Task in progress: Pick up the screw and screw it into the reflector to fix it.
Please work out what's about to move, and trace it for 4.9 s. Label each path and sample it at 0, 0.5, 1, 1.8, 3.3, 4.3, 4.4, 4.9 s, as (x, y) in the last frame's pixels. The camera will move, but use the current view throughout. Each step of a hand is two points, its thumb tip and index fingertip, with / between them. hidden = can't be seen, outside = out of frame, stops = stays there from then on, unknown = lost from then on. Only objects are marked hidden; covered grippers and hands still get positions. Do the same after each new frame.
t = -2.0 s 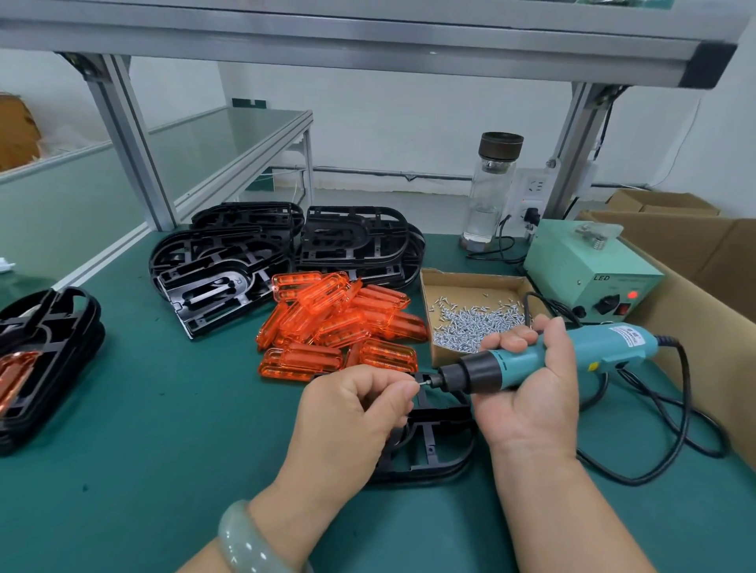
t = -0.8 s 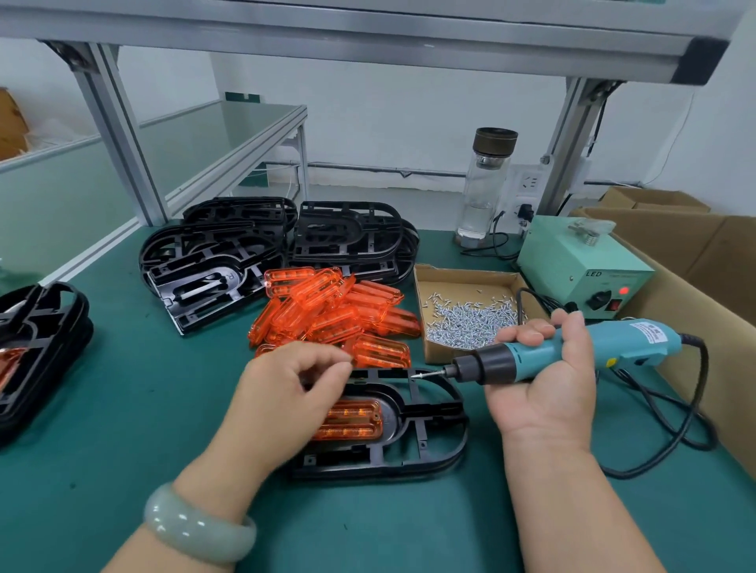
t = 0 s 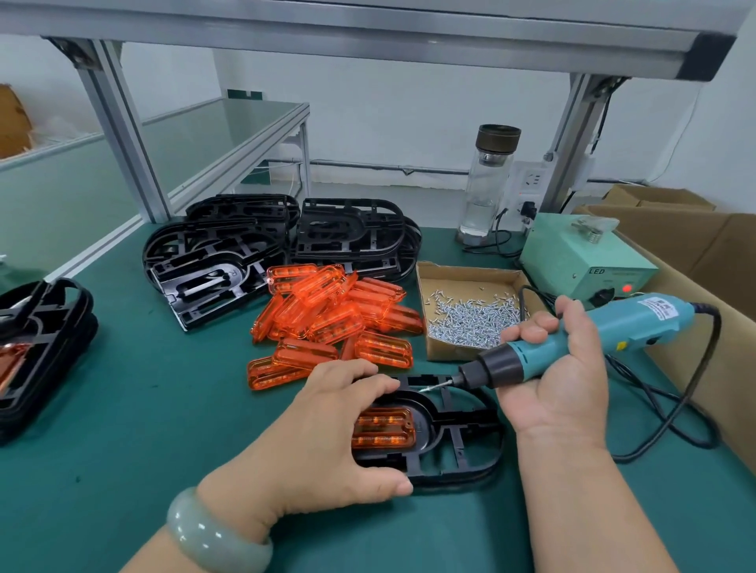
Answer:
teal electric screwdriver: (576, 339) (573, 329) (566, 320) (503, 263) (482, 266) (576, 336) (577, 336) (567, 335)
small silver screw: (425, 390) (418, 406) (417, 418) (411, 426) hidden (411, 424) stops
left hand: (414, 487)/(408, 366) (382, 420)/(395, 412) (383, 421)/(392, 416) (386, 422)/(395, 416) (395, 420)/(396, 416) (390, 415)/(381, 424) (378, 394)/(381, 400) (447, 305)/(457, 282)
right hand: (563, 297)/(560, 306) (542, 291)/(546, 294) (520, 296)/(529, 287) (425, 293)/(436, 263) (406, 311)/(412, 286) (559, 300)/(552, 293) (563, 302)/(555, 295) (552, 301)/(542, 295)

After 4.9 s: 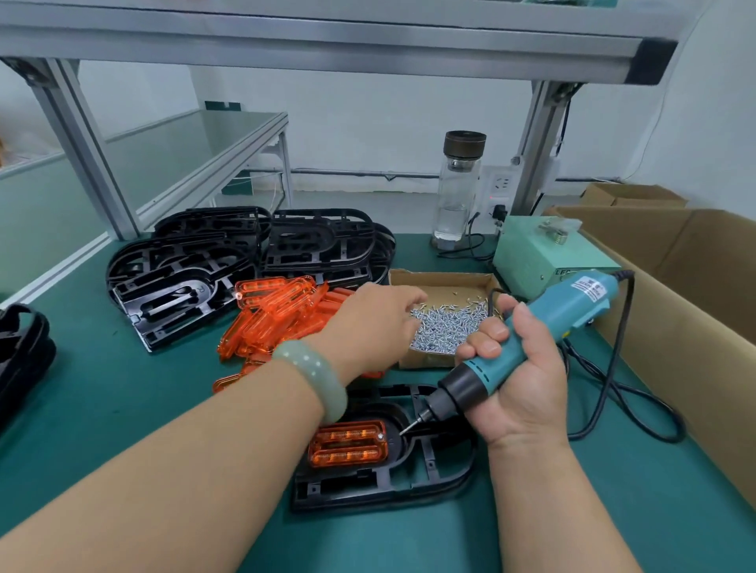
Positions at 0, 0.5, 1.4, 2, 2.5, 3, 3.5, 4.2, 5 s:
teal electric screwdriver: (528, 339) (522, 341) (511, 339) (510, 343) stops
left hand: (416, 313)/(426, 289) (429, 333)/(420, 321) (411, 268)/(412, 264) (302, 352)/(294, 347) (327, 370)/(335, 355) (341, 372)/(350, 371) (347, 375)/(359, 387) (354, 392)/(374, 399) (366, 388)/(377, 400)
right hand: (512, 305)/(503, 300) (504, 305)/(493, 300) (491, 306)/(481, 301) (487, 307)/(486, 307) (507, 304)/(494, 303) (511, 305)/(499, 307) (519, 305)/(503, 309) (529, 308)/(506, 310) (521, 306)/(502, 304)

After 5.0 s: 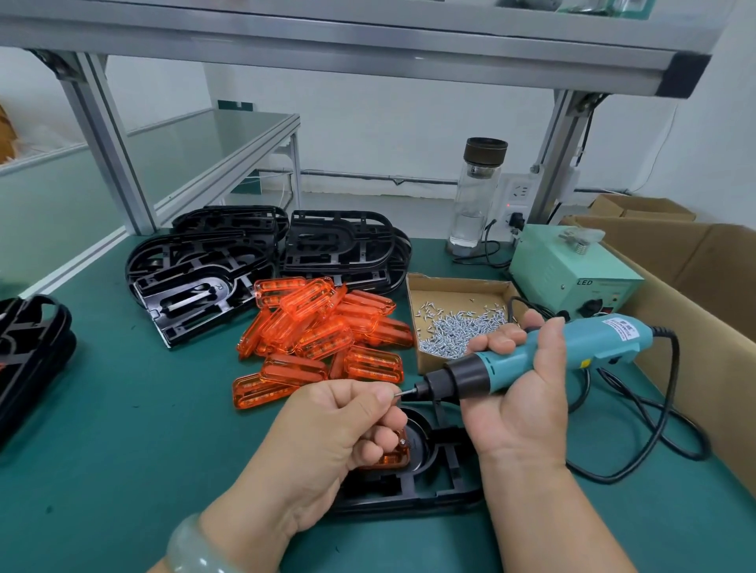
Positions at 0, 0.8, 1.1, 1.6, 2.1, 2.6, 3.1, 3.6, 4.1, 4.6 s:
teal electric screwdriver: (540, 357) (547, 356) (544, 358) (555, 355) (532, 341) (524, 328) (473, 289) (390, 275) (407, 284) (405, 286)
black plastic base: (408, 460) (408, 460) (408, 460) (406, 457) (434, 455) (433, 456) (434, 455) (431, 460) stops
orange reflector: (386, 454) (386, 454) (386, 454) (368, 449) (397, 450) (397, 450) (397, 450) (395, 455) stops
small silver screw: (397, 395) (400, 391) (406, 396) (396, 399) (379, 431) (375, 439) (367, 445) hidden hidden hidden
left hand: (395, 393)/(406, 405) (390, 382)/(397, 416) (403, 400)/(411, 396) (349, 500)/(356, 379) (399, 504)/(381, 367) (399, 501)/(381, 368) (403, 508)/(390, 389) stops
right hand: (552, 316)/(530, 312) (552, 316)/(534, 314) (552, 318)/(532, 314) (552, 308)/(538, 313) (508, 307)/(501, 302) (477, 310)/(479, 299) (400, 308)/(411, 278) (328, 318)/(334, 276) (339, 333)/(342, 311) (341, 337)/(343, 312)

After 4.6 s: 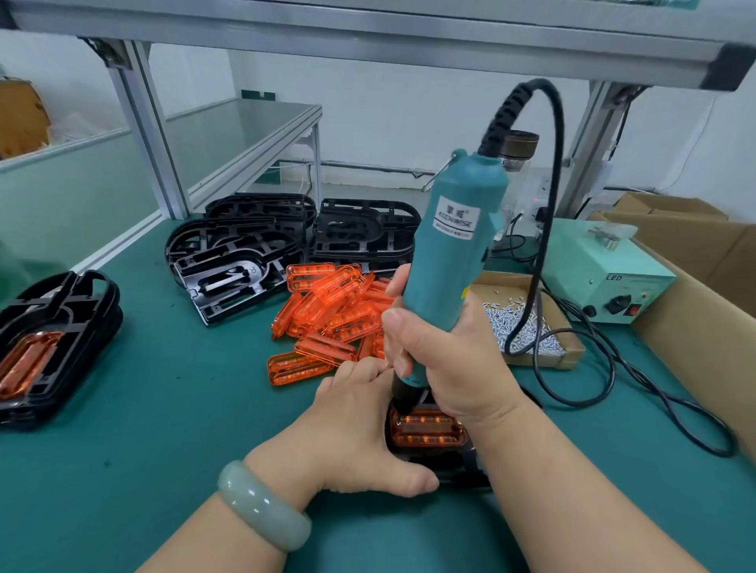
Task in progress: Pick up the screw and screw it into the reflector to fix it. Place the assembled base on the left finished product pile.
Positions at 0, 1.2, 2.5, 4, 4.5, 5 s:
teal electric screwdriver: (446, 269) (586, 257) (631, 352) hidden (558, 349) (559, 347)
black plastic base: (457, 442) (461, 437) (438, 382) (120, 297) (59, 326) (57, 304)
orange reflector: (428, 430) (429, 427) (408, 386) (95, 314) (40, 338) (32, 341)
left hand: (432, 482)/(419, 374) (432, 428)/(415, 358) (382, 349)/(383, 327) (26, 296)/(9, 288) outside (8, 289)/outside
right hand: (382, 316)/(386, 292) (512, 262)/(518, 239) (633, 319)/(628, 303) unknown

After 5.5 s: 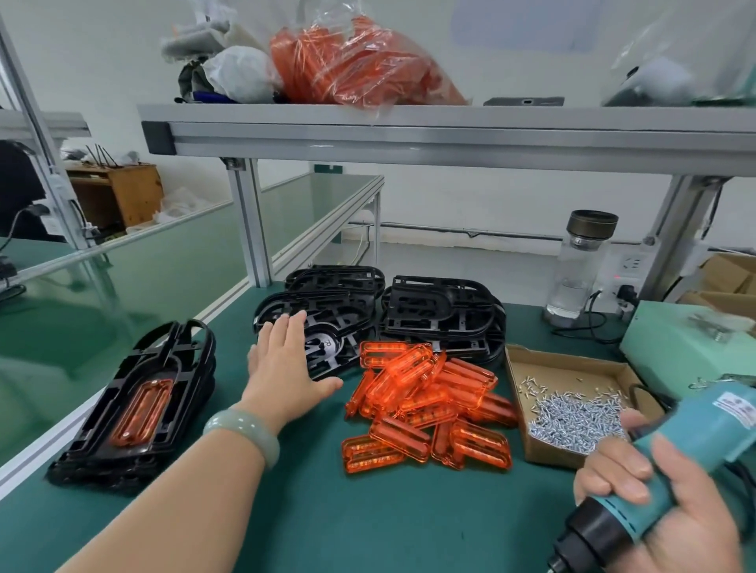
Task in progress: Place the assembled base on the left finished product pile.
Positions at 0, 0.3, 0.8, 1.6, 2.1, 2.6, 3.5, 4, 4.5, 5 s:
teal electric screwdriver: (667, 470) (658, 462) (660, 465) (753, 489) (741, 490) (733, 487) (726, 490) (725, 491) (725, 489) (719, 486)
black plastic base: (325, 339) (324, 336) (322, 305) (445, 479) (468, 544) stops
orange reflector: (400, 438) (400, 438) (400, 438) (400, 438) (400, 438) (402, 438) (415, 457) (412, 460) (380, 436) (353, 417)
left hand: (341, 375)/(298, 304) (334, 372)/(305, 300) (331, 345)/(282, 273) (449, 564)/(430, 392) outside/(452, 429) (382, 429)/(400, 400) (393, 427)/(407, 449) (399, 435)/(411, 455) (370, 419)/(387, 407) (349, 395)/(363, 394)
right hand: (597, 423)/(565, 388) (593, 419)/(557, 384) (594, 429)/(559, 393) outside/(722, 421) outside/(710, 418) outside/(699, 415) outside/(695, 417) (755, 466)/(691, 416) (751, 468)/(691, 419) (749, 469)/(689, 420)

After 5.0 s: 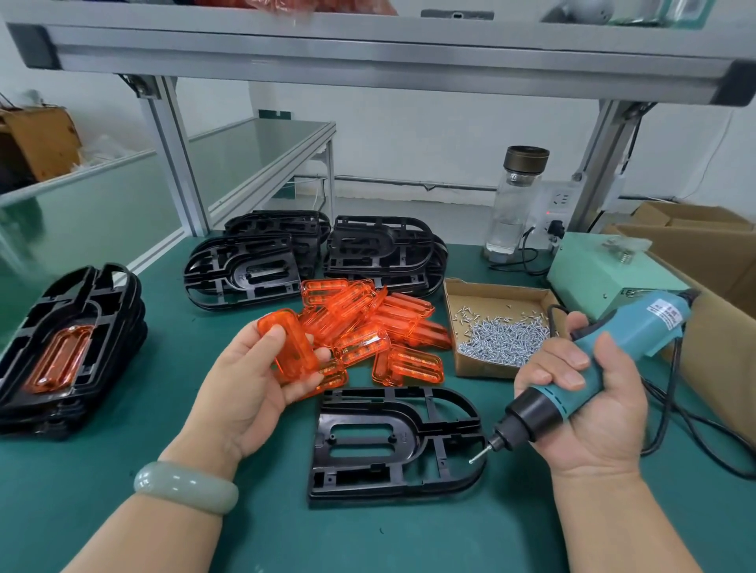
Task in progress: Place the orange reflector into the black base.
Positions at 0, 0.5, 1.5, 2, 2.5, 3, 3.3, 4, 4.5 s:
black plastic base: (396, 445) (396, 445) (396, 445) (396, 445) (396, 445) (396, 445) (396, 445) (413, 444) (421, 443)
orange reflector: (288, 346) (333, 362) (372, 424) (363, 436) (366, 439) (367, 438) (367, 438) (381, 438) (398, 436)
left hand: (284, 326)/(297, 323) (329, 364)/(335, 344) (368, 397)/(370, 408) (364, 415)/(360, 416) (369, 438)/(355, 443) (379, 438)/(372, 441) (383, 439)/(381, 436) (413, 483)/(421, 384) (485, 321)/(490, 296)
right hand: (613, 344)/(579, 317) (609, 346)/(575, 317) (601, 337)/(571, 316) (590, 335)/(570, 318) (588, 334)/(569, 319) (579, 333)/(564, 319) (581, 334)/(561, 317) (579, 332)/(566, 318) (595, 325)/(573, 314)

